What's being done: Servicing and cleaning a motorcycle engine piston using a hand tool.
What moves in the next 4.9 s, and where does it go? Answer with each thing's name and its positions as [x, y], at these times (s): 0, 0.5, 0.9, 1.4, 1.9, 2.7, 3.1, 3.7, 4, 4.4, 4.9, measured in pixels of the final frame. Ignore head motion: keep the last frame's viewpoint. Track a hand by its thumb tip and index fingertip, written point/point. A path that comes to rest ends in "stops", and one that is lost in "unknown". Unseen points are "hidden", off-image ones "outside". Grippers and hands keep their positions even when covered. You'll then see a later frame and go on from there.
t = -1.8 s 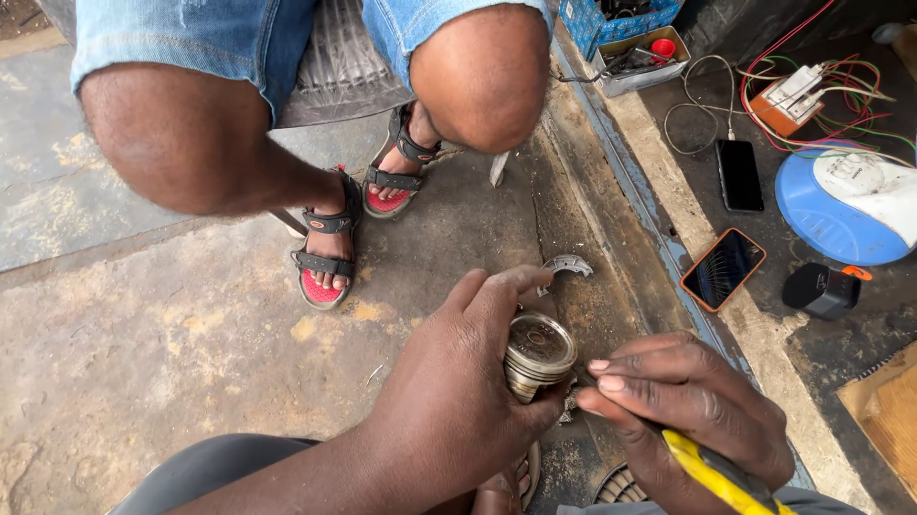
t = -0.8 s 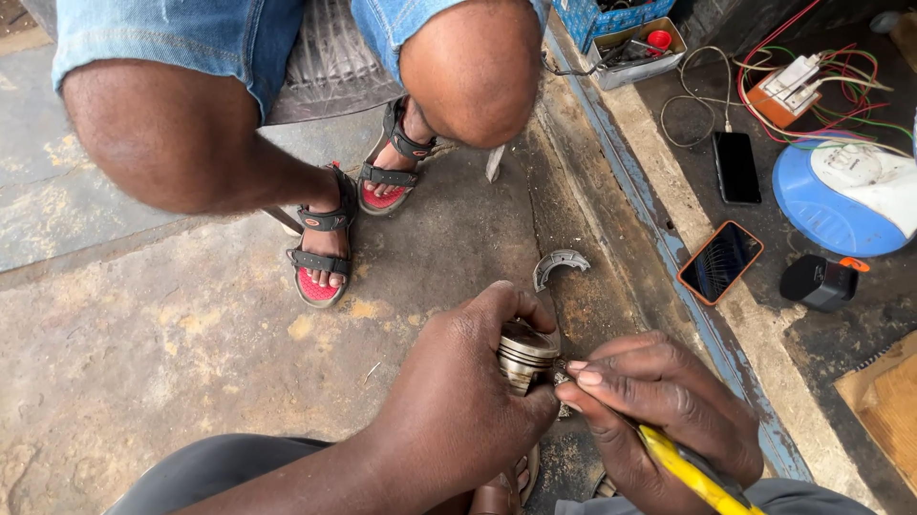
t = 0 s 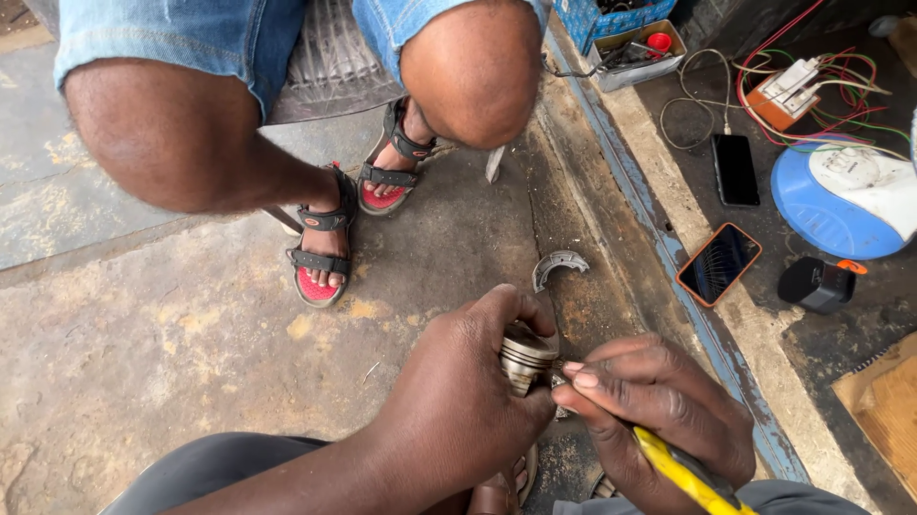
metal engine piston: [527, 359] [530, 363] [533, 366] [522, 355] [521, 355] [552, 427] [521, 350] stops
yellow utility knife: [682, 469] [685, 465] [666, 472] [746, 444] [786, 364] [720, 428] [630, 402] [627, 411] [557, 349] [554, 353] [550, 358]
left hand: [565, 398]/[541, 338] [559, 396]/[541, 337] [562, 407]/[543, 342] [545, 397]/[535, 332] [548, 406]/[547, 347] [578, 495]/[601, 430] [545, 395]/[544, 341] [552, 386]/[539, 328] [551, 373]/[536, 320] stops
right hand: [559, 403]/[579, 379] [559, 392]/[587, 374] [559, 404]/[579, 383] [590, 367]/[607, 350] [624, 313]/[620, 288] [631, 318]/[603, 289] [614, 360]/[620, 315] [579, 357]/[580, 334] [575, 361]/[580, 337] [557, 365]/[565, 348] [562, 365]/[572, 351]

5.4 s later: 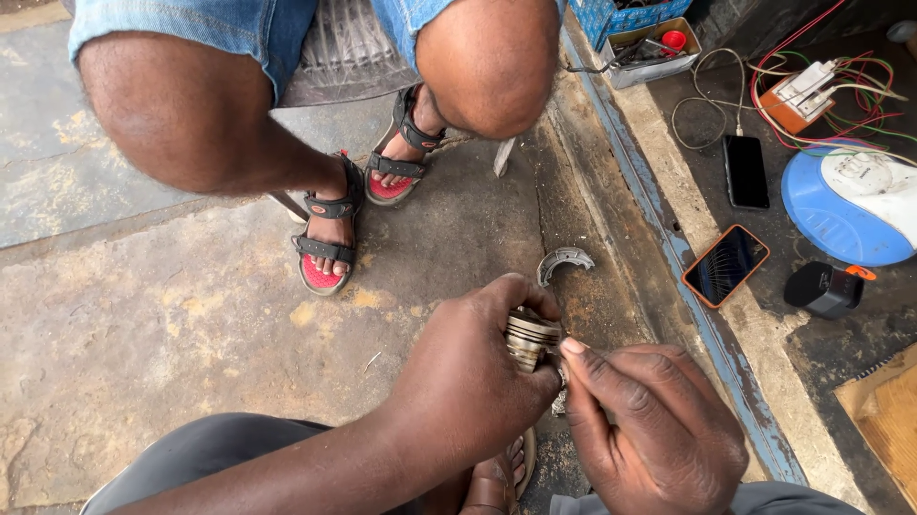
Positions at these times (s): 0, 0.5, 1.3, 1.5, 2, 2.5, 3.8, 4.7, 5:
yellow utility knife: hidden hidden [570, 368] [575, 362] [584, 352] [589, 352] [599, 357] [600, 358] [599, 373]
left hand: [561, 365]/[545, 322] [546, 358]/[538, 308] [569, 382]/[573, 317] [574, 376]/[573, 312] [572, 382]/[571, 311] [579, 391]/[578, 317] [593, 413]/[595, 326] [594, 410]/[585, 320] [595, 412]/[588, 322]
right hand: [566, 361]/[577, 345] [563, 361]/[572, 345] [584, 382]/[592, 363] [585, 386]/[594, 364] [596, 371]/[603, 354] [607, 362]/[611, 348] [621, 351]/[622, 345] [608, 368]/[621, 359] [606, 376]/[621, 365]

